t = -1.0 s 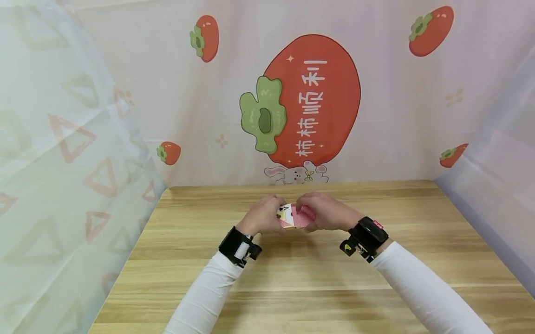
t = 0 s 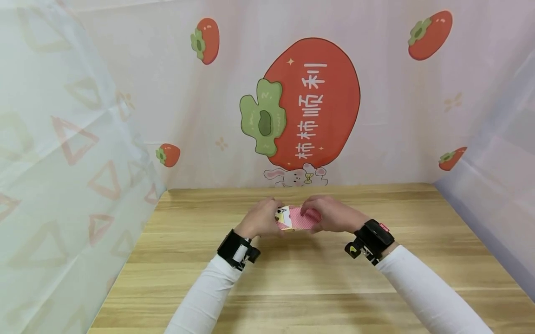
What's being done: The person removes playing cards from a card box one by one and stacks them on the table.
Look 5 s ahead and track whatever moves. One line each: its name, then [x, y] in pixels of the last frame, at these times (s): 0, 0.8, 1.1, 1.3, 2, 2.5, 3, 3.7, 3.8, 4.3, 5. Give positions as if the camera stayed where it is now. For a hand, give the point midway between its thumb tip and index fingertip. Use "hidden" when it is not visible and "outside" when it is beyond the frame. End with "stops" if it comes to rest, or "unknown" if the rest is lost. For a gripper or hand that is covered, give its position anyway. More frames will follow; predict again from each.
pink-backed playing card: [303, 218] [312, 204] [315, 197] [315, 197] [312, 206] [309, 208] stops
right hand: [302, 227] [314, 212] [314, 207] [312, 207] [307, 215] [304, 218] stops

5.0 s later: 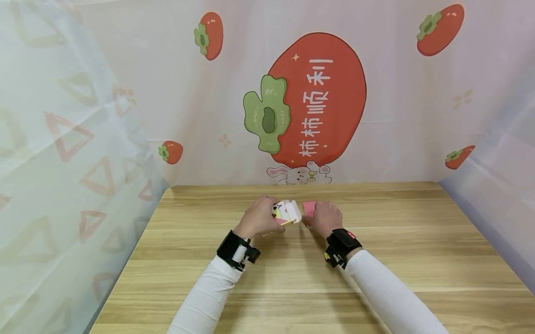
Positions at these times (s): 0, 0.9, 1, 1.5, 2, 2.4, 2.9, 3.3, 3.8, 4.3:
right hand: [306, 219] [307, 202] [304, 202] [293, 214] [293, 217] [294, 216] [294, 214] [297, 215] [299, 212] [305, 210]

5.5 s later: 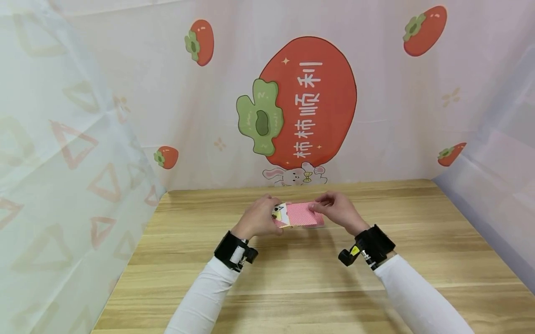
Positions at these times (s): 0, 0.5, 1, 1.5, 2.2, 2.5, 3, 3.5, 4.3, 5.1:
pink-backed playing card: [302, 213] [303, 214] [301, 216] [301, 218] [301, 218] [306, 216] [311, 209] [315, 198] [310, 204] [309, 207]
right hand: [309, 206] [298, 217] [294, 221] [294, 224] [298, 226] [303, 226] [309, 216] [312, 208] [305, 210] [305, 215]

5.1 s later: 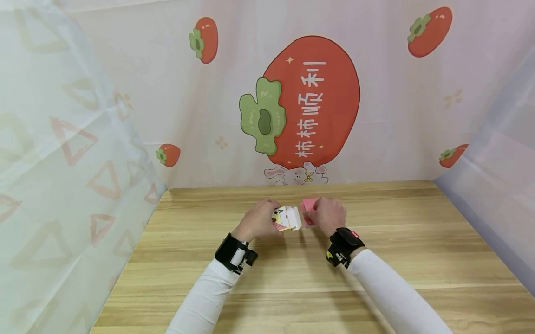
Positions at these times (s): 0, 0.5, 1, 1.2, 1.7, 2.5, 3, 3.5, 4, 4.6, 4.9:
right hand: [306, 214] [304, 217] [303, 218] [303, 218] [303, 217] [303, 218] [309, 216] [309, 211] [306, 205] [290, 217] [291, 219]

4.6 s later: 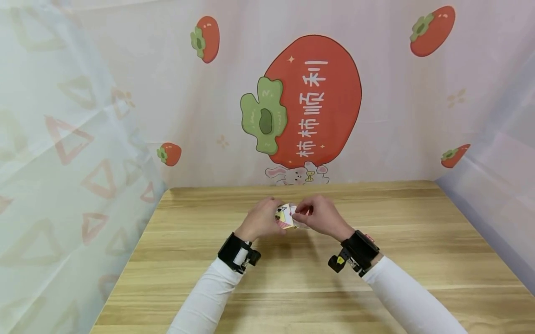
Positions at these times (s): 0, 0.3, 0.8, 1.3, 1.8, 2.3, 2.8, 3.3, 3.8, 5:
right hand: [291, 217] [292, 219] [293, 222] [293, 221] [298, 215] [303, 213] [307, 214] [307, 210] [301, 212] [300, 224]

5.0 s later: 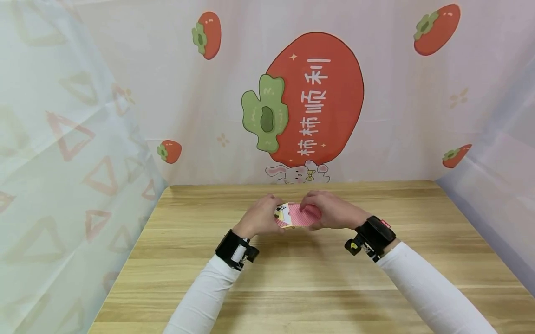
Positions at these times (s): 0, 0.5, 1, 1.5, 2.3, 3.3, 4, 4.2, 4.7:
pink-backed playing card: [303, 214] [310, 210] [316, 194] [317, 194] [311, 206] stops
right hand: [300, 223] [308, 219] [315, 205] [313, 204] [307, 213] stops

